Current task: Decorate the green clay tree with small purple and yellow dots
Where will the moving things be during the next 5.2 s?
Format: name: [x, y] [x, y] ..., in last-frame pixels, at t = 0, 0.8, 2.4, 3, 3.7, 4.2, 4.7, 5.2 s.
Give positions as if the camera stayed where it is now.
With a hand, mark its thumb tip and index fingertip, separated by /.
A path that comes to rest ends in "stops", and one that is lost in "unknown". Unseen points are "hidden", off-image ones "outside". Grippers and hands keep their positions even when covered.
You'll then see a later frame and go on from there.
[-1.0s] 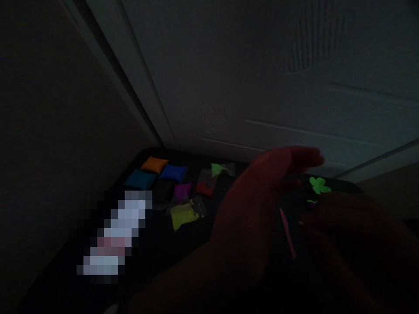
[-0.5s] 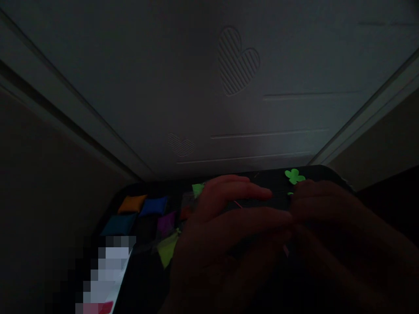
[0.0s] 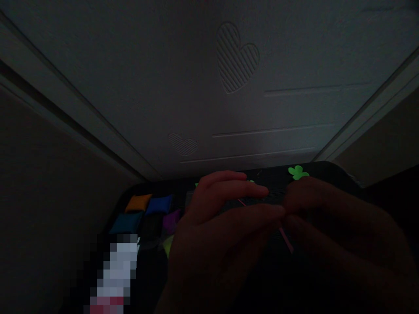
left hand: [261, 225]/[282, 216] [266, 221]/[279, 222] [276, 224]/[283, 221] [276, 222]/[283, 216] [281, 225]/[288, 223] [279, 223]/[286, 220] [277, 219]/[284, 220] [278, 220]/[288, 219]
right hand: [284, 222]/[285, 222] [293, 226]/[289, 218] [299, 231]/[285, 217] [297, 228]/[284, 217] [297, 227]/[293, 221] [301, 226]/[289, 219] [292, 224]/[287, 218] [297, 226]/[290, 212]

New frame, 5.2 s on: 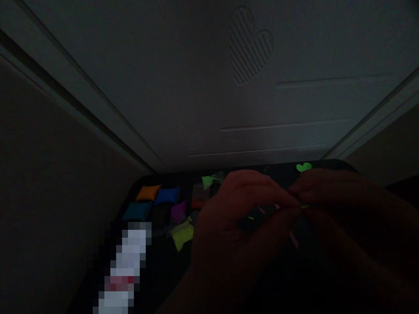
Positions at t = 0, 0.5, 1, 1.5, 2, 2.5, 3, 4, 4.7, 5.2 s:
tiny yellow clay sliver: [304, 207] [304, 205] [303, 204] [301, 203] [299, 202] [299, 203] [299, 204] hidden hidden [296, 204]
left hand: [293, 211]/[306, 210] [295, 211]/[314, 212] [294, 214]/[318, 210] [288, 209]/[304, 204] [289, 209]/[301, 208] [291, 211]/[298, 206] [291, 209]/[296, 206] [283, 208]/[301, 209] [293, 207]/[299, 199] [288, 204]/[292, 204]

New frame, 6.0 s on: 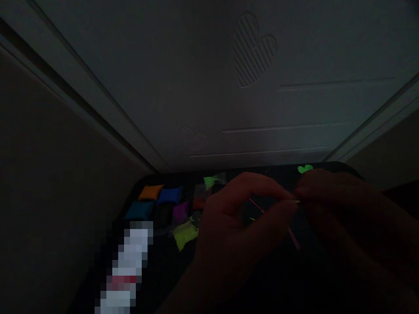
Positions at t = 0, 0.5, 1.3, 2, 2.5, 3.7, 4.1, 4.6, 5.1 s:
tiny yellow clay sliver: [297, 201] [297, 205] [296, 203] [296, 201] [294, 203] [333, 174] [334, 167] [329, 171] [323, 174]
left hand: [291, 206]/[294, 203] [287, 208]/[294, 207] [291, 205]/[297, 202] [287, 205]/[294, 205] [285, 204]/[290, 207] [239, 234]/[243, 234] [238, 247]/[237, 244] [243, 252]/[244, 250] [250, 237]/[252, 235]
right hand: [308, 211]/[301, 196] [308, 218]/[304, 196] [307, 216]/[304, 201] [301, 211]/[304, 204] [303, 213]/[305, 210] [343, 183]/[337, 179] [348, 175]/[332, 170] [346, 175]/[329, 170] [337, 187]/[328, 179]

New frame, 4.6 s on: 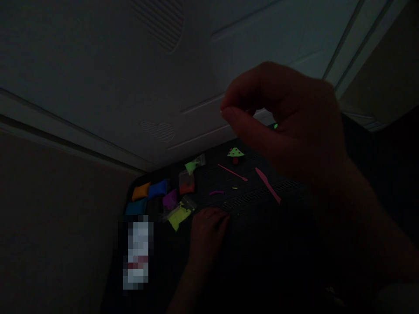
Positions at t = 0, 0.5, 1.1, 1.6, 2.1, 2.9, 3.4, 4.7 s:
small purple clay ball: hidden hidden [181, 195] [174, 181] [175, 176] [176, 158] [74, 155] [24, 162]
tiny yellow clay sliver: [217, 116] [212, 122] hidden hidden hidden [178, 158] [75, 150] [18, 158]
left hand: [227, 219]/[229, 217] [211, 205]/[215, 203] [183, 198]/[175, 193] [177, 187]/[171, 178] [178, 186]/[172, 177] [171, 162]/[179, 156] [78, 160]/[69, 157] [33, 167]/[26, 169]
right hand: [235, 114]/[227, 116] [225, 131]/[222, 126] [211, 202]/[201, 196] unknown

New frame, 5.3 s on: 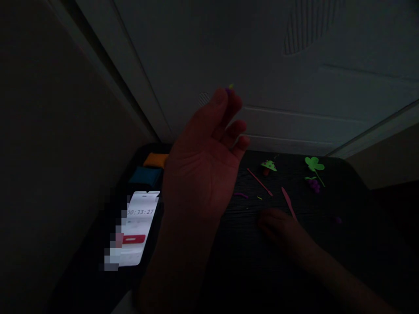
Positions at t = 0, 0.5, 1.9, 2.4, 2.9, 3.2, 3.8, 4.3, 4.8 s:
small purple clay ball: [228, 92] [269, 108] hidden hidden [366, 178] [364, 172] [371, 173] [373, 173] [370, 172]
tiny yellow clay sliver: [231, 86] [272, 107] hidden hidden [371, 177] [372, 171] [375, 172] [373, 172] [371, 173]
left hand: [217, 100]/[227, 97] [256, 115]/[267, 109] [361, 187]/[371, 181] [343, 188]/[365, 180] [358, 181]/[370, 172] [364, 177]/[363, 163] [366, 184]/[382, 169] [370, 180]/[379, 166] [373, 179]/[374, 163]
right hand: [264, 226]/[256, 227] [285, 206]/[282, 211] unknown

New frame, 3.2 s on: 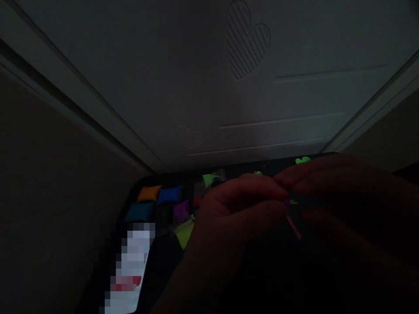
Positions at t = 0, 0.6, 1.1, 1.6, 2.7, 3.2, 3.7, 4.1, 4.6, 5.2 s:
left hand: [289, 207]/[283, 194] [294, 213]/[297, 200] [296, 209]/[295, 197] [296, 209]/[288, 195] [293, 212]/[287, 199] [290, 213]/[290, 201] [291, 211]/[290, 199] [300, 211]/[292, 198] [298, 208]/[293, 198] [289, 203]/[287, 194]
right hand: [308, 217]/[295, 194] [304, 208]/[297, 192] [308, 210]/[299, 198] [304, 211]/[293, 198] [304, 208]/[302, 203] [307, 210]/[306, 202] [304, 208]/[300, 204] [305, 209]/[300, 202] [305, 211]/[302, 203] [294, 209]/[296, 191]

